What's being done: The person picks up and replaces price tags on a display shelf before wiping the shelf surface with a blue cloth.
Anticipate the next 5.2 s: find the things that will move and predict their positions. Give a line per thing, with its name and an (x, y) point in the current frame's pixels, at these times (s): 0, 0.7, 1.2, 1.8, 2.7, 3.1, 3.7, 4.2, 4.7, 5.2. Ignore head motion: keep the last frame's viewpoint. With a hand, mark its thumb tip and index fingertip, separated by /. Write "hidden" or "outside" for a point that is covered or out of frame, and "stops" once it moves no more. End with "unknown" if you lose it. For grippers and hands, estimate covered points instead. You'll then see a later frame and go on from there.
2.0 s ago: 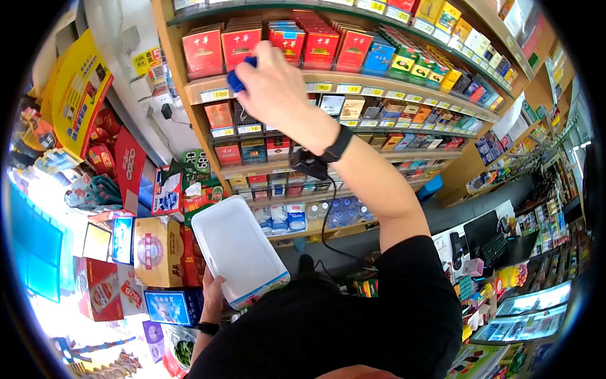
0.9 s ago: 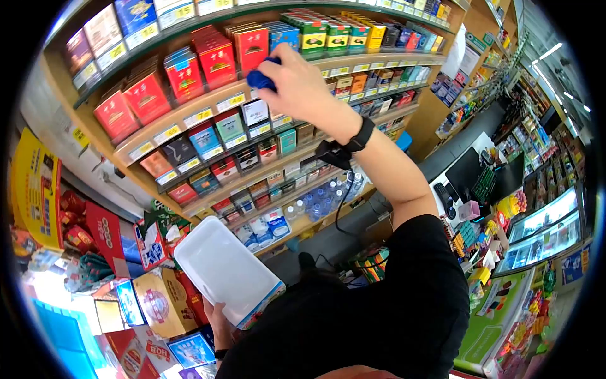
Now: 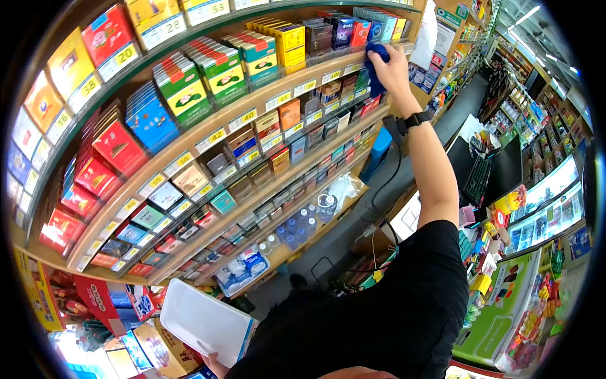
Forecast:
blue cloth: (376, 68) (409, 55) (387, 68) (232, 158) (181, 309) (255, 301) (357, 262) (403, 220) (401, 226) (400, 232)
white plastic tray: hidden hidden (209, 319) (204, 336) (196, 341) (202, 335) (205, 324) (199, 326) (208, 322) (204, 335)
right hand: (370, 50)/(376, 45) (408, 35)/(411, 38) (385, 41)/(389, 42) (245, 102)/(258, 86) (187, 265)/(188, 255) (269, 276)/(264, 270) (365, 246)/(370, 237) (395, 220)/(405, 214) (388, 218)/(400, 206) (305, 256)/(305, 251)

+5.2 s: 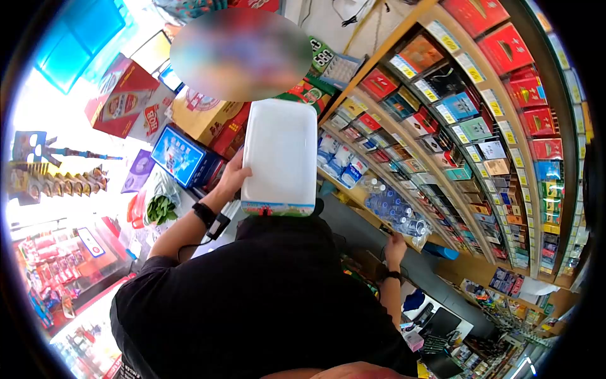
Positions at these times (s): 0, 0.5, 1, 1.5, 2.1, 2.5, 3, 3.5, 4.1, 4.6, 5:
white plastic tray: (280, 156) (285, 115) (299, 97) (295, 91) (291, 74) (317, 33) stops
price tag marked 100: (443, 37) (443, 37) (443, 37) (443, 37) (443, 37) (443, 37) (443, 37) hidden hidden (441, 8) (447, 49)
left hand: (251, 170)/(256, 145) (262, 122)/(263, 108) (276, 94)/(275, 91) (268, 90)/(265, 90) (269, 76)/(259, 66) (354, 35)/(368, 14) (419, 43)/(464, 22) (419, 32)/(446, 26) (430, 29)/(452, 24) (431, 6)/outside (436, 32)/(448, 19)
right hand: (392, 234)/(394, 231) (364, 235)/(366, 234) (352, 265)/(352, 265) (348, 264)/(348, 263) (353, 249)/(355, 248) (416, 178)/(422, 172) (475, 124)/(486, 114) (487, 80)/(501, 70) (469, 74)/(482, 62) (474, 74)/(490, 61) (462, 66)/(478, 49)

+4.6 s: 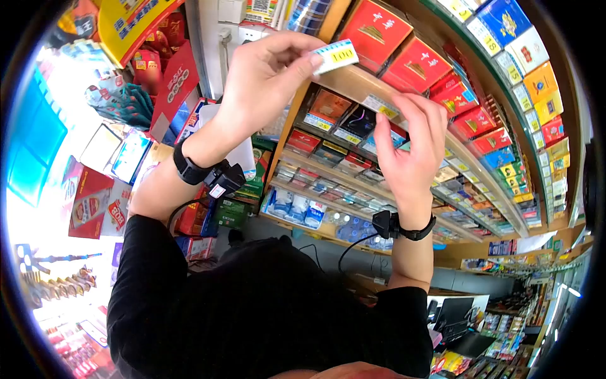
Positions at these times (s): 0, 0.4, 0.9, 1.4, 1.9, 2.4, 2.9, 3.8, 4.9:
price tag marked 100: (334, 56) (348, 104) (352, 112) (341, 135) (400, 105) (350, 75) (335, 85) stops
left hand: (320, 62)/(327, 44) (328, 96)/(341, 71) (326, 105)/(343, 94) (328, 124)/(331, 123) (306, 88)/(330, 54) (307, 102)/(333, 75) (309, 99)/(324, 62) (311, 95)/(321, 67) (310, 95)/(321, 65)
right hand: (384, 117)/(397, 99) (363, 124)/(378, 96) (366, 123)/(371, 104) (353, 137)/(356, 132) (413, 114)/(416, 112) (372, 83)/(372, 79) (357, 93)/(357, 88) (350, 94)/(355, 86) (346, 117)/(352, 107)

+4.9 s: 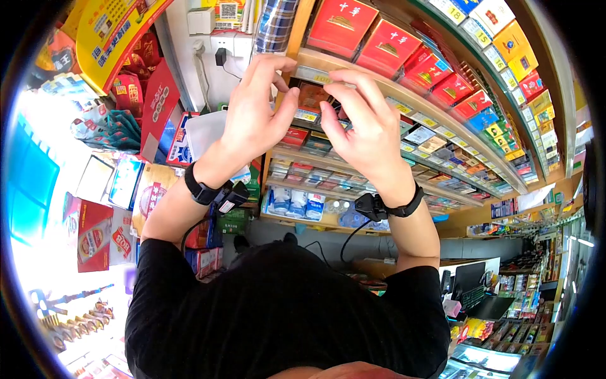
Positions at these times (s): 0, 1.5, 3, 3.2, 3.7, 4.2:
price tag marked 100: (313, 76) (323, 81) (349, 44) (337, 34) (335, 34) (330, 40)
left hand: (289, 88)/(295, 59) (301, 75)/(307, 65) (286, 92)/(286, 78) (279, 109)/(279, 100) (273, 115)/(274, 109) (274, 116)/(275, 112)

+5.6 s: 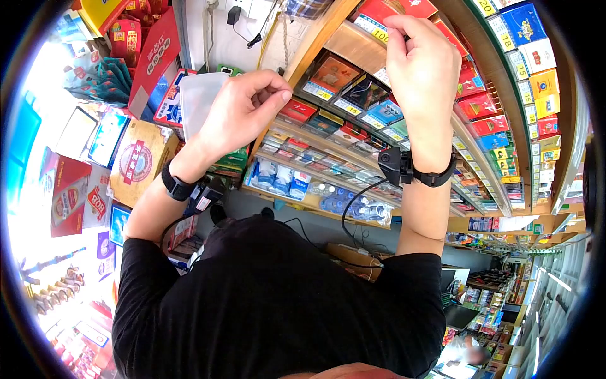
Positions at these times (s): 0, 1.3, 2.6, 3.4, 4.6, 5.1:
price tag marked 100: (373, 28) (379, 31) (340, 56) (348, 61) (404, 74) (404, 74)
left hand: (284, 94)/(283, 92) (294, 76)/(307, 44) (317, 66)/(334, 35) (324, 63)/(337, 35) (351, 45)/(370, 32) (366, 76)/(401, 61)
right hand: (390, 27)/(388, 19) (401, 34)/(398, 25) (365, 54)/(365, 49) (368, 56)/(367, 48) (440, 106)/(447, 98) (406, 106)/(424, 85)

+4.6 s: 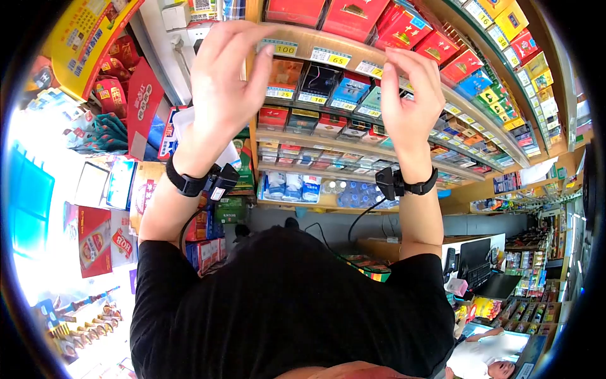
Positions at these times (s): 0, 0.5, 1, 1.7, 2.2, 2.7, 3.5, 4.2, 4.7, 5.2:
price tag marked 65: (330, 57) (330, 57) (330, 57) (388, 48) (364, 82) (372, 70) (329, 51) (328, 55) stops
left hand: (266, 43)/(274, 25) (297, 63)/(321, 36) (297, 69)/(316, 48) (298, 69)/(315, 44) (348, 75)/(354, 58) (321, 66)/(328, 55) (305, 68)/(321, 46) (312, 64)/(325, 43) (316, 61)/(330, 43) unknown
right hand: (388, 64)/(389, 52) (355, 77)/(359, 49) (344, 72)/(348, 55) (387, 51)/(386, 48) (377, 85)/(371, 77) (391, 77)/(394, 74) (356, 55)/(354, 48) (356, 59)/(361, 58) (358, 56)/(361, 57) (356, 61)/(359, 60)

